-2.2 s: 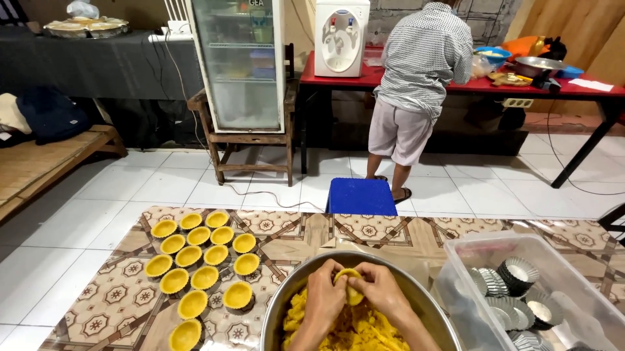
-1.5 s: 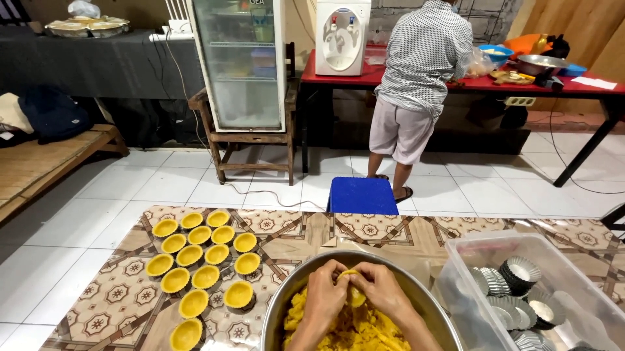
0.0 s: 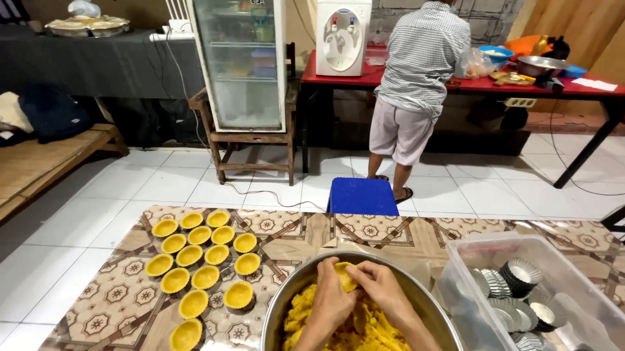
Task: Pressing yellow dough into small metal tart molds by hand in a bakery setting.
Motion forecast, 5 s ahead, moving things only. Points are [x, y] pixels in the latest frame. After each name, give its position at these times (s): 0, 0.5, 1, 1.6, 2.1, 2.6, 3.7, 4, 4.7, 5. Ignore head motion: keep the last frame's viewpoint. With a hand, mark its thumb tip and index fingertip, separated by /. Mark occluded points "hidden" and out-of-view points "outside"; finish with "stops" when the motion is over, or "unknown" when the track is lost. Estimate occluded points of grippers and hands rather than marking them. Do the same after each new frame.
left hand: [358, 289]/[339, 260] [356, 297]/[357, 262] [356, 293]/[351, 260] [372, 282]/[347, 257] [376, 287]/[352, 257] [356, 294]/[350, 260] [359, 296]/[357, 253] [357, 301]/[360, 257] [345, 275]/[353, 270] [344, 271]/[351, 272]
right hand: [347, 270]/[346, 278] [356, 257]/[349, 268] [370, 254]/[359, 279] [359, 265]/[366, 290] [366, 257]/[355, 269] [357, 260]/[356, 270] [359, 262]/[355, 261] [357, 267]/[353, 265] [347, 276]/[347, 278] [343, 277]/[343, 279]

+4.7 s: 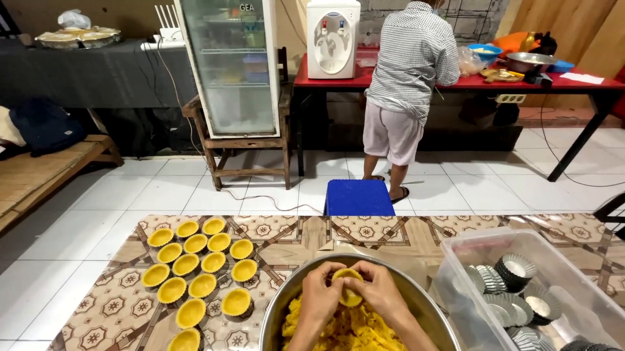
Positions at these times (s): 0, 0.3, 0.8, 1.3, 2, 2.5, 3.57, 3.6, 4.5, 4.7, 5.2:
left hand: [340, 278]/[348, 271] [340, 273]/[347, 274] [340, 278]/[348, 266] [348, 278]/[341, 277] [337, 282]/[335, 278] [343, 278]/[345, 279] [344, 283]/[344, 280] [345, 279]/[343, 280] [362, 292]/[337, 263] [367, 301]/[339, 264] [351, 304]/[342, 258]
right hand: [342, 279]/[343, 280] [338, 279]/[339, 282] [345, 274]/[340, 280] [350, 277]/[349, 270] [346, 278]/[344, 279] [345, 278]/[345, 289] [342, 279]/[339, 282] [342, 279]/[339, 282] [347, 266]/[344, 282] [343, 270]/[348, 287] [356, 280]/[351, 282]

